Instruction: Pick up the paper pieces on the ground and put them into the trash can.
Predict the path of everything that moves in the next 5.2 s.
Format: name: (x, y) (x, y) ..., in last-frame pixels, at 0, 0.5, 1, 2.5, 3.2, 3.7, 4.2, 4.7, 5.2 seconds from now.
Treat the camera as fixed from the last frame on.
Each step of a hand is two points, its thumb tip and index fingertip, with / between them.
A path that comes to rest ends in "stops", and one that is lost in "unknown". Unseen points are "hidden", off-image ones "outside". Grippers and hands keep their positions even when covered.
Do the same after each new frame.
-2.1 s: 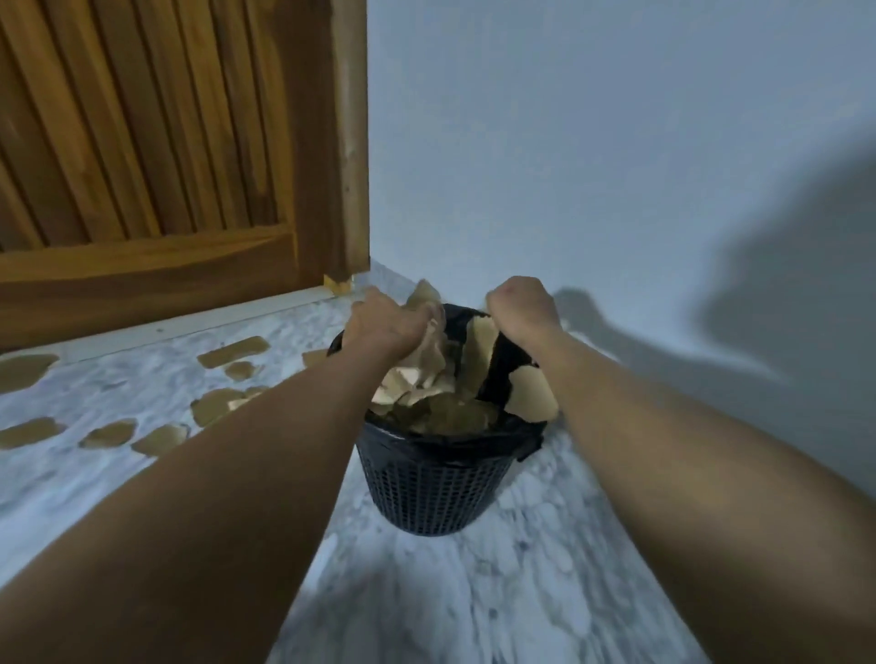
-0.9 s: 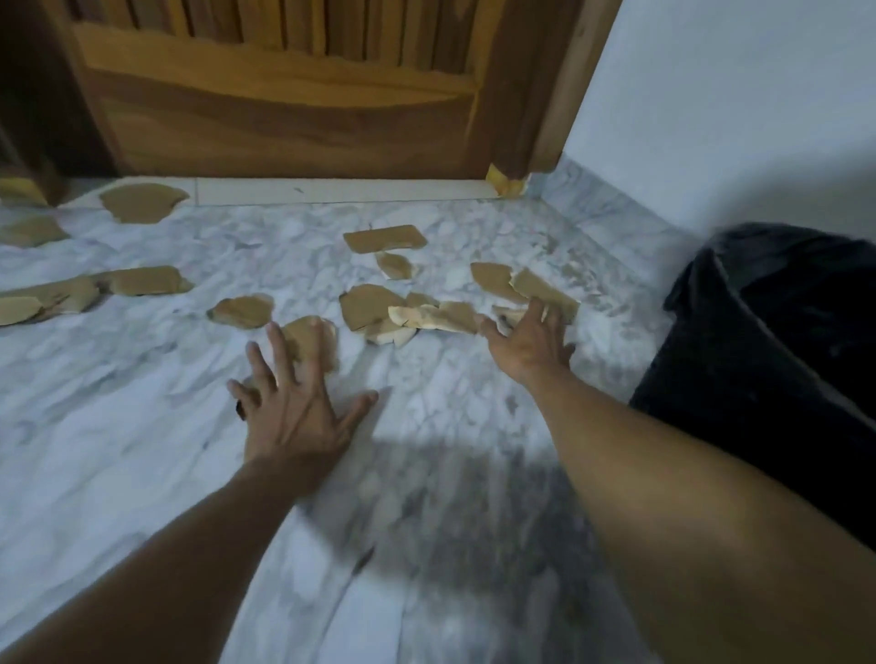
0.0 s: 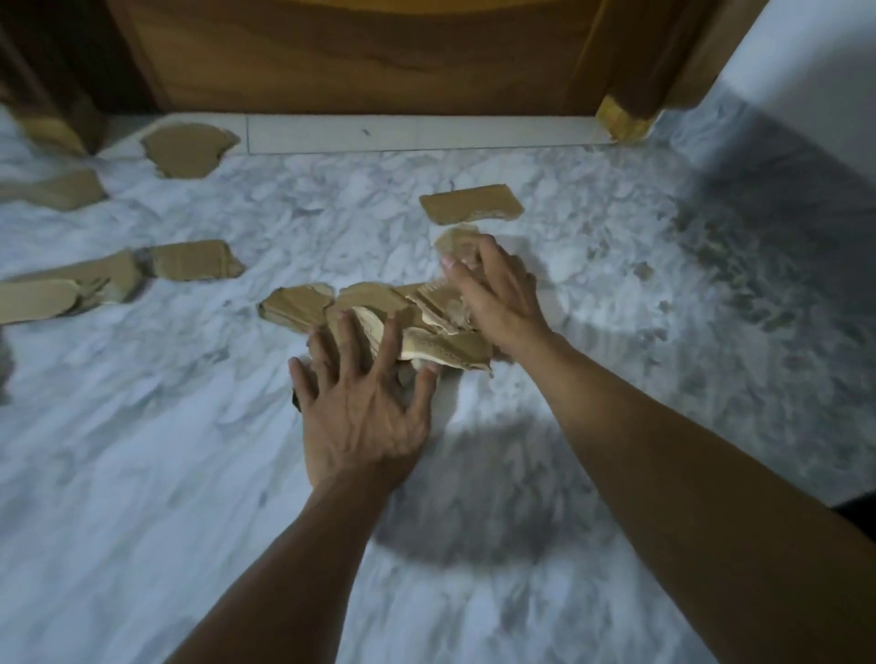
bunch of torn cardboard pieces: (411, 322) (412, 333) (465, 459) hidden hidden hidden hidden hidden hidden
left hand: (429, 362)/(394, 308) (434, 358)/(343, 299) (430, 408)/(363, 343) outside unknown
right hand: (447, 257)/(455, 248) (421, 227)/(445, 230) (494, 357)/(519, 294) outside unknown

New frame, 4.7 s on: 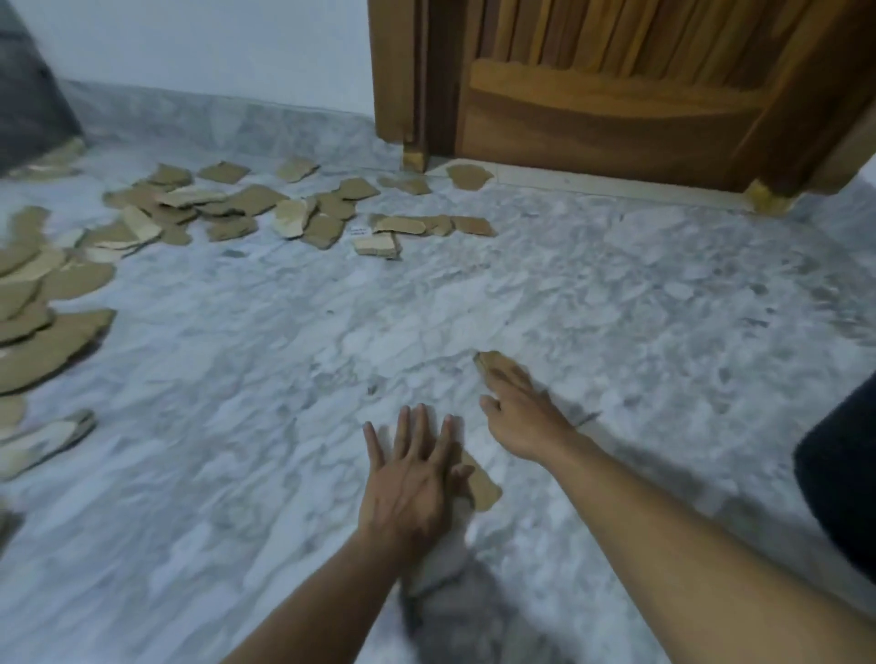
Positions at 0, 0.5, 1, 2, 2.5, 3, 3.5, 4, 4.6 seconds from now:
black mesh trash can with liner: (842, 472) (842, 472) (842, 472) (842, 472) (842, 472) (842, 472) (842, 472) (842, 472) outside
bunch of torn cardboard pieces: (383, 231) (383, 231) (383, 235) (359, 303) (386, 368) (390, 405) (597, 287) outside (563, 236)
left hand: (464, 458)/(451, 408) (351, 303)/(347, 262) (341, 217)/(302, 184) (318, 277)/(307, 274) (354, 352)/(301, 330) (373, 373)/(342, 352) (601, 228)/(565, 204) outside outside
right hand: (483, 393)/(484, 362) (437, 281)/(450, 286) (400, 211)/(438, 189) (372, 301)/(370, 279) (424, 333)/(446, 318) (409, 372)/(418, 351) (664, 225)/(664, 204) outside outside

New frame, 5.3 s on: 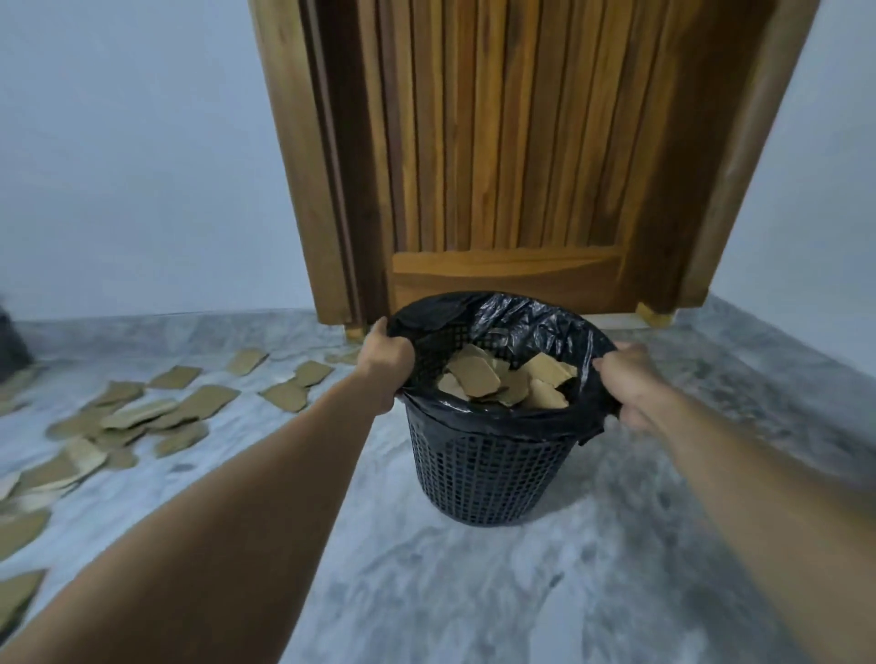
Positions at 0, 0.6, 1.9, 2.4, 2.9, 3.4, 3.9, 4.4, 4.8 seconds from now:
black mesh trash can with liner: (495, 408) (461, 398) (516, 440) stops
bunch of torn cardboard pieces: (171, 412) (171, 412) (171, 412) (171, 412) (204, 409) (196, 421) (195, 429) (165, 425) (187, 381)
left hand: (397, 350)/(388, 317) (336, 344)/(330, 339) (250, 377)/(242, 360) (261, 373)/(242, 352) (198, 386)/(173, 388) (182, 399)/(161, 398) (154, 409)/(138, 412) (142, 403)/(158, 402) (176, 360)/(183, 358)
right hand: (600, 364)/(597, 354) (475, 334)/(506, 318) (341, 342)/(364, 336) (346, 343)/(379, 345) (278, 363)/(304, 362) (221, 386)/(247, 372) (203, 393)/(249, 380) (157, 398)/(184, 404) (191, 350)/(222, 350)

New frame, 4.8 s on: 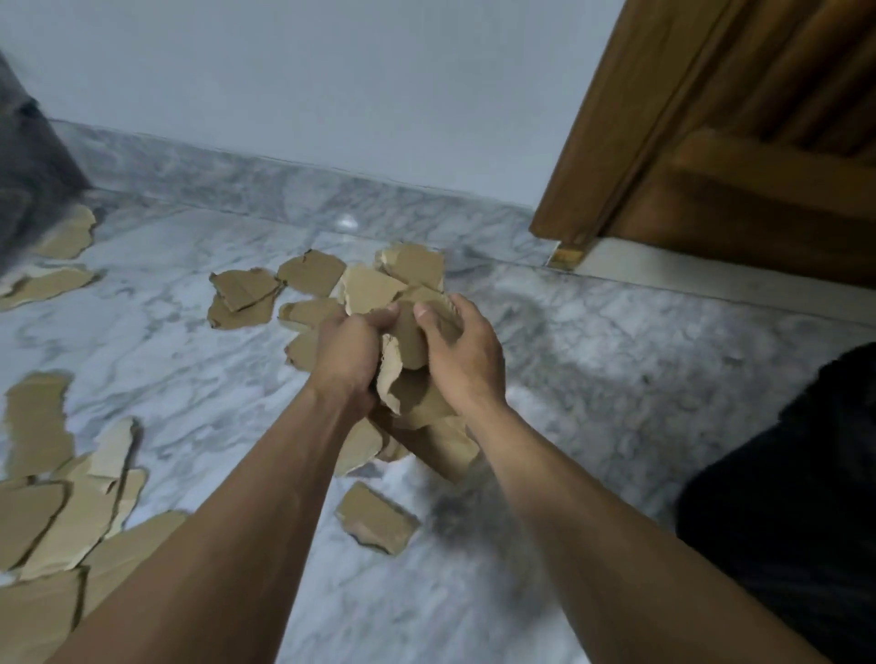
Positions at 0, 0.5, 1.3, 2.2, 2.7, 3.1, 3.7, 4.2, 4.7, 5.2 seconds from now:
bunch of torn cardboard pieces: (408, 349) outside outside hidden hidden hidden hidden hidden hidden outside
bunch of torn cardboard pieces: (290, 290) (290, 290) (290, 290) (337, 318) (344, 368) (356, 421) (381, 443) (382, 462) (381, 477) (484, 384)
left hand: (396, 312)/(400, 302) outside/(873, 165) outside (319, 299)/(273, 264) (304, 354)/(302, 331) (322, 417)/(317, 383) (368, 501)/(302, 416) (333, 468)/(279, 426) (348, 469)/(289, 439) (496, 377)/(421, 355)
right hand: (423, 298)/(449, 288) outside outside (375, 265)/(406, 235) (331, 358)/(335, 316) (351, 469)/(357, 382) (339, 390)/(344, 351) (379, 448)/(421, 403) (370, 457)/(386, 445) (540, 372)/(548, 371)

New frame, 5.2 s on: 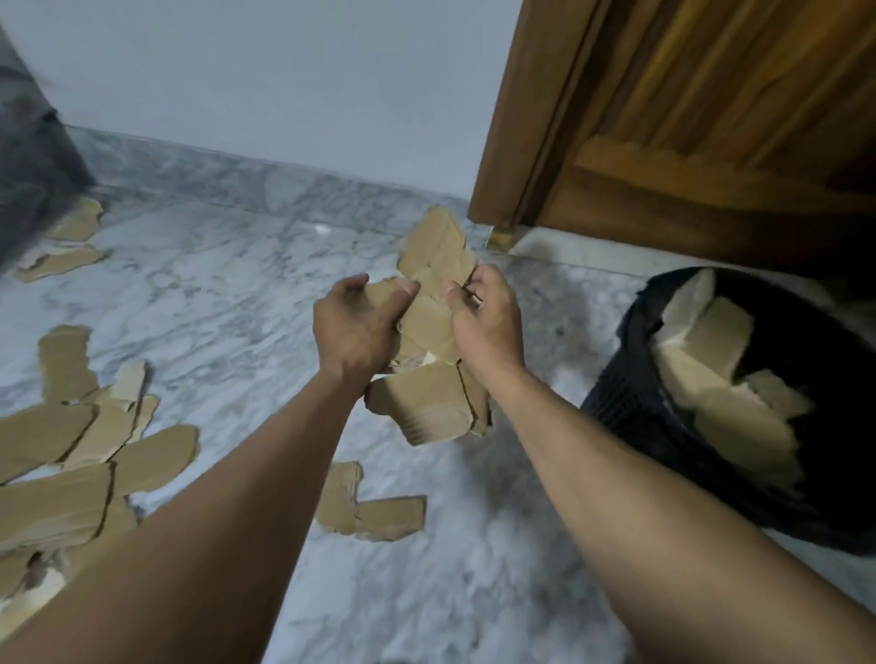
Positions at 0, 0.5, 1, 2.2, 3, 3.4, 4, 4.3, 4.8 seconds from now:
black mesh trash can with liner: (732, 404) (732, 404) (732, 404) (400, 274) (395, 268) stops
bunch of torn cardboard pieces: (431, 329) (714, 274) (381, 226) stops
bunch of torn cardboard pieces: (55, 527) (55, 527) (55, 527) (55, 527) (55, 527) (53, 536) (82, 506) (62, 522) (58, 523)
small torn cardboard scraps: (367, 509) (367, 509) (367, 509) (367, 509) (367, 509) (337, 516) (195, 460) hidden hidden
left hand: (416, 282)/(371, 280) (831, 222)/(719, 183) (780, 343)/(764, 296) (309, 260)/(312, 211) (216, 352)/(182, 335) (22, 605)/outside (0, 557)/outside outside (11, 570)/outside
right hand: (448, 284)/(454, 285) (859, 228)/(858, 207) outside (528, 236)/(537, 205) (461, 362)/(483, 353) (264, 526)/(296, 459) (72, 489)/(92, 441) (63, 518)/(47, 462) (41, 514)/(40, 477)

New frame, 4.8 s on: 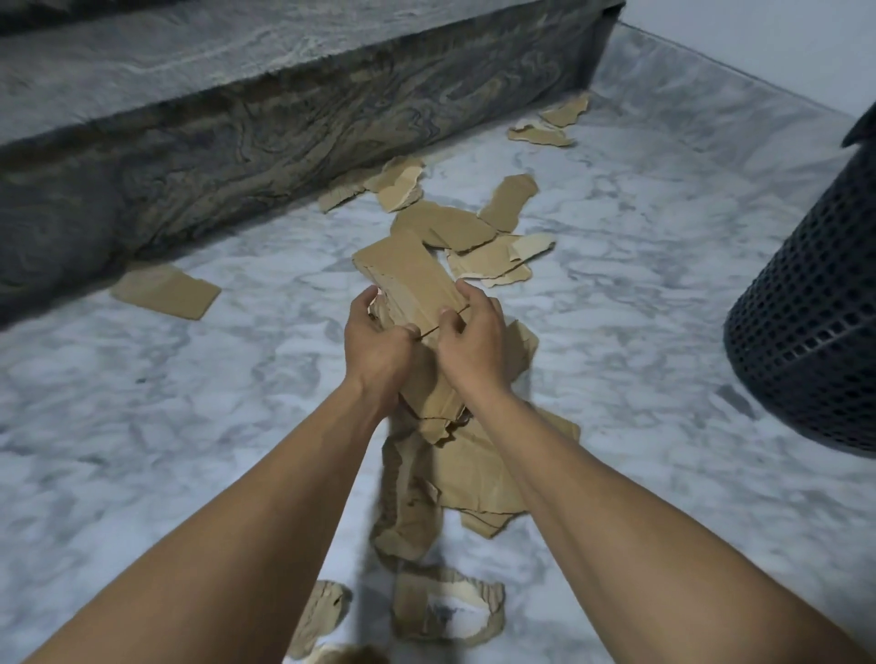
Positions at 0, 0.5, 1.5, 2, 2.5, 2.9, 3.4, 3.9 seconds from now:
bunch of torn cardboard pieces: (422, 326) (568, 226) outside outside outside outside outside hidden
bunch of torn cardboard pieces: (458, 479) (458, 479) (458, 479) (458, 479) (423, 490) (425, 480) (465, 408) outside
left hand: (411, 331)/(382, 290) (579, 206)/(546, 128) outside (402, 568)/(308, 459) (423, 537)/(359, 467) (388, 478)/(383, 464) (436, 381)/(421, 350) outside
right hand: (448, 306)/(459, 279) (651, 176)/(650, 156) outside (537, 383)/(573, 326) (449, 499)/(452, 431) (454, 457)/(462, 420) (476, 392)/(497, 350) outside

